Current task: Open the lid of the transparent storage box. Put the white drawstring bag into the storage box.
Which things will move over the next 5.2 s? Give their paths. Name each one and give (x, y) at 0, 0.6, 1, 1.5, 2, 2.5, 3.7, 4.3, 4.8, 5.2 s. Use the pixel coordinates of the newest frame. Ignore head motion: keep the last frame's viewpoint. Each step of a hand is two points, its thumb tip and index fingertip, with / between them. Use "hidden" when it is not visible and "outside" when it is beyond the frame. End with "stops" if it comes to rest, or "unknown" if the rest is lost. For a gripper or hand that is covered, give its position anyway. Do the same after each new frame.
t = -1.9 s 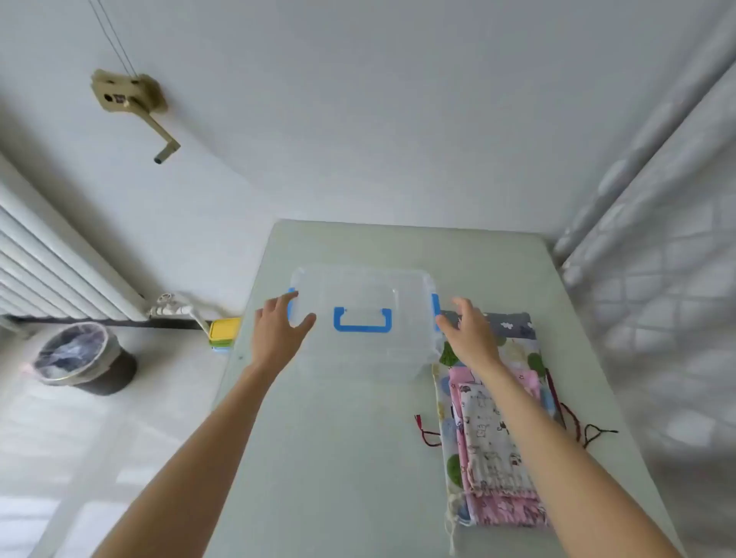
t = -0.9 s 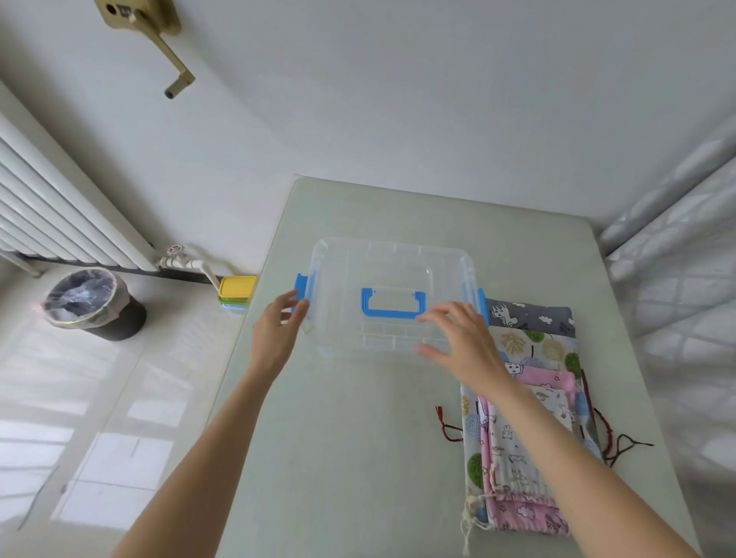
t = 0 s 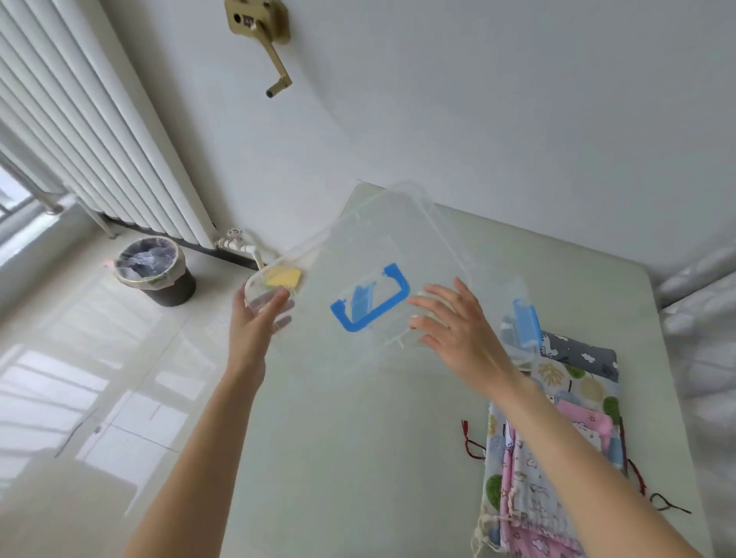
clear lid with blue handle: (363, 288) (270, 391) (298, 401) stops
transparent storage box with blue latches: (443, 316) (443, 316) (443, 316) (438, 316) (421, 323) stops
white patterned drawstring bag: (541, 489) (541, 489) (541, 489) (541, 489) (541, 489) (559, 474) (556, 519) (555, 509) (549, 511) (540, 527)
left hand: (283, 292)/(266, 276) (221, 449)/(188, 443) (255, 450)/(225, 438) (404, 362)/(409, 335) (494, 414)/(502, 396) (507, 514)/(512, 488) (482, 457)/(481, 476) (501, 484)/(498, 476) (464, 465)/(493, 461) (509, 491)/(514, 482)
right hand: (421, 330)/(415, 321) (302, 417)/(322, 364) (340, 418)/(346, 384) (462, 379)/(469, 339) (544, 418)/(537, 390) (581, 544)/(593, 522) (591, 551)/(591, 550) (612, 515)/(609, 540) (584, 519)/(576, 501) (526, 490)/(528, 480)

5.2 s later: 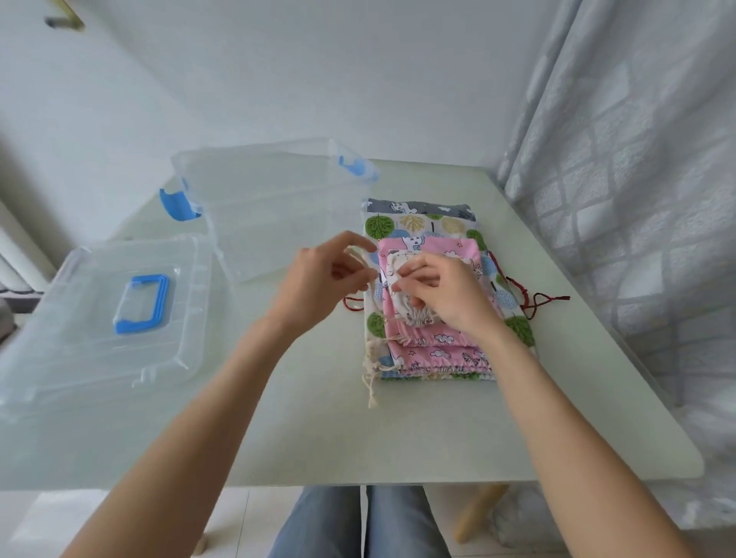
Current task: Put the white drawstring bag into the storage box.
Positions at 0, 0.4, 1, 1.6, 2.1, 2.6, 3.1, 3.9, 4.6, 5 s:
white patterned drawstring bag: (409, 288) (419, 291) (427, 282) (418, 284) (431, 273) (431, 290) (435, 289) (430, 288) (430, 298) (435, 297)
left hand: (373, 274)/(372, 257) (413, 253)/(412, 237) (410, 293)/(420, 285) (417, 304)/(432, 295) (362, 266)/(378, 273) (364, 314)/(380, 311) (418, 324)/(410, 319) (404, 334)/(390, 335) (416, 330)/(430, 301) (421, 328)/(434, 302)
right hand: (398, 281)/(398, 272) (416, 264)/(412, 261) (434, 282)/(427, 279) (428, 288)/(433, 285) (466, 303)/(468, 301) (513, 340)/(497, 321) (453, 336)/(459, 335) (430, 301)/(419, 299) (418, 311)/(416, 302) (425, 316)/(418, 308)

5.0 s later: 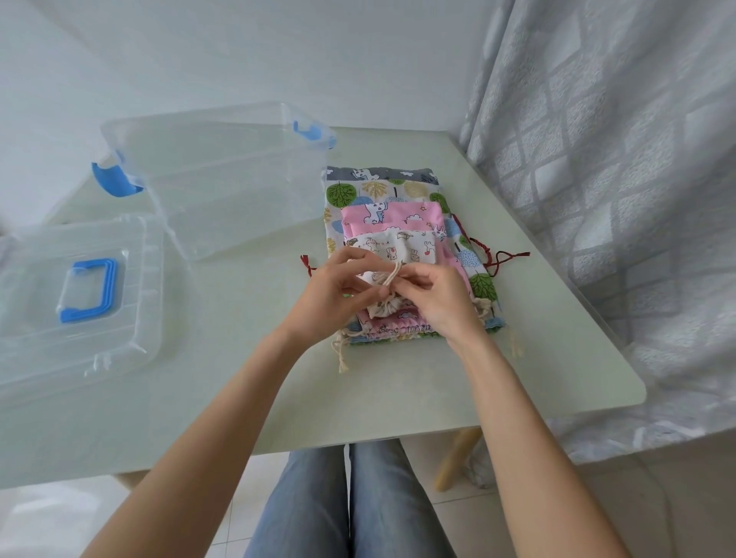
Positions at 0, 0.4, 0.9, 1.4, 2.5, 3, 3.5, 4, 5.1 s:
white patterned drawstring bag: (394, 255) (395, 257) (392, 258) (393, 257) (395, 265) (393, 263) (387, 265) (392, 270) (268, 125)
left hand: (387, 291)/(397, 264) (387, 284)/(387, 266) (380, 278)/(376, 281) (394, 294)/(387, 280) (388, 275)/(397, 270) (387, 287)/(395, 281) (360, 280)/(366, 279) (376, 299)/(382, 294) (208, 107)/(205, 76)
right hand: (390, 279)/(383, 272) (396, 279)/(391, 279) (392, 280)/(388, 286) (397, 282)/(390, 283) (405, 275)/(406, 275) (404, 281)/(412, 283) (405, 293)/(412, 287) (421, 319)/(430, 304) (324, 141)/(322, 115)

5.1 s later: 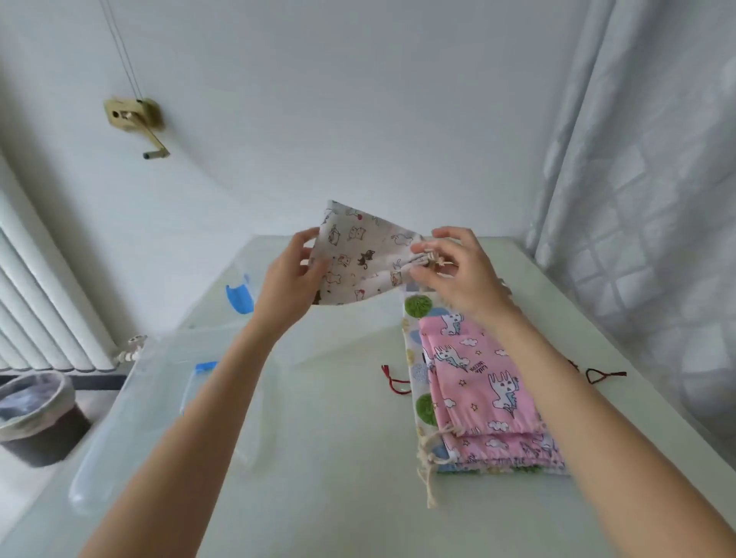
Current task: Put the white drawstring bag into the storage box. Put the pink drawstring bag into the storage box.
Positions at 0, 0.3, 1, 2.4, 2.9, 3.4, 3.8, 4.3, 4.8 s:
white patterned drawstring bag: (362, 255) (312, 254) (308, 322) stops
small pink unicorn drawstring bag: (481, 383) (481, 383) (481, 383) (465, 351) (464, 364) (465, 373) (460, 377) (466, 374) (467, 381)
left hand: (324, 251)/(323, 228) (285, 249)/(281, 232) (408, 352)/(411, 340) (421, 339)/(429, 373) (407, 356)/(401, 380) (424, 362)/(420, 395) (444, 311)/(468, 324) (444, 349)/(446, 336) (460, 356)/(460, 347)
right hand: (412, 272)/(410, 251) (340, 241)/(335, 237) (434, 334)/(426, 329) (520, 354)/(523, 379) (543, 369)/(560, 395) (513, 383)/(526, 409) (456, 353)/(455, 348) (470, 342)/(467, 340) (473, 356)/(470, 360)

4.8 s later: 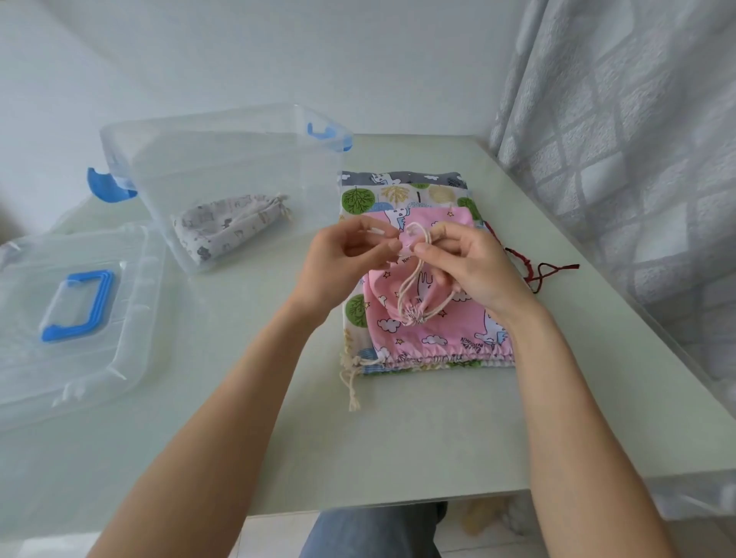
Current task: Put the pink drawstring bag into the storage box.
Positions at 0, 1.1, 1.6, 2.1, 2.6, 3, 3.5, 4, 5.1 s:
small pink unicorn drawstring bag: (412, 283) (413, 274) (412, 255) (416, 266) (419, 291) (417, 284) (410, 295) (405, 285) (415, 274)
left hand: (398, 247)/(398, 237) (401, 261)/(405, 243) (349, 211)/(365, 218) (349, 238)/(361, 250) (343, 316)/(377, 286) (394, 320)/(391, 319) (410, 329)/(403, 325) (367, 317)/(373, 326) (414, 293)/(415, 283)
right hand: (415, 248)/(411, 252) (412, 249)/(414, 239) (458, 215)/(452, 241) (476, 257)/(478, 280) (488, 286)/(508, 291) (446, 323)/(445, 326) (446, 275)/(442, 303) (420, 284)/(407, 273) (421, 286)/(411, 299)

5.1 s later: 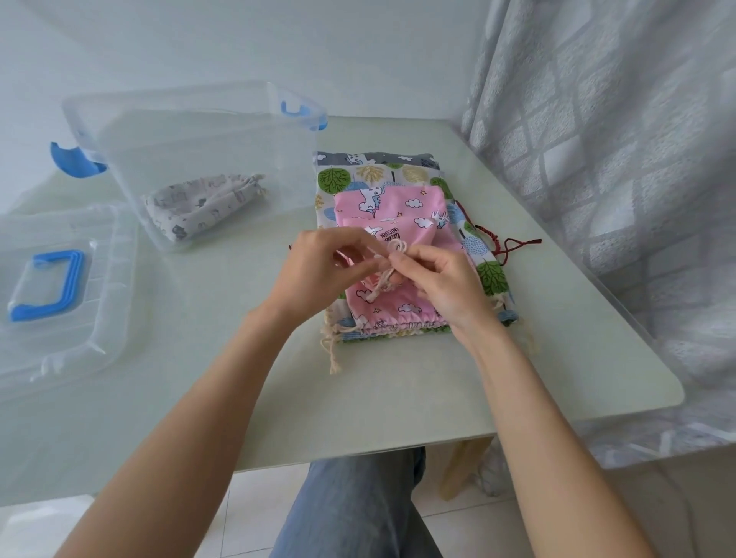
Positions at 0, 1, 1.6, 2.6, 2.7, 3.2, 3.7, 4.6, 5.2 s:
small pink unicorn drawstring bag: (389, 244) (387, 244) (386, 241) (383, 244) (383, 243) (388, 247) (395, 256) (388, 245) (254, 57)
left hand: (389, 263)/(389, 253) (385, 274)/(385, 265) (380, 263)/(379, 254) (376, 265)/(378, 273) (375, 264)/(377, 270) (363, 265)/(365, 268) (360, 281)/(360, 281) (393, 245)/(385, 214) (217, 48)/(220, 0)
right hand: (394, 256)/(386, 269) (389, 269)/(392, 260) (399, 245)/(396, 249) (391, 257)/(396, 264) (394, 258)/(397, 260) (407, 280)/(417, 283) (416, 301)/(425, 297) (410, 263)/(432, 255) (304, 69)/(303, 29)

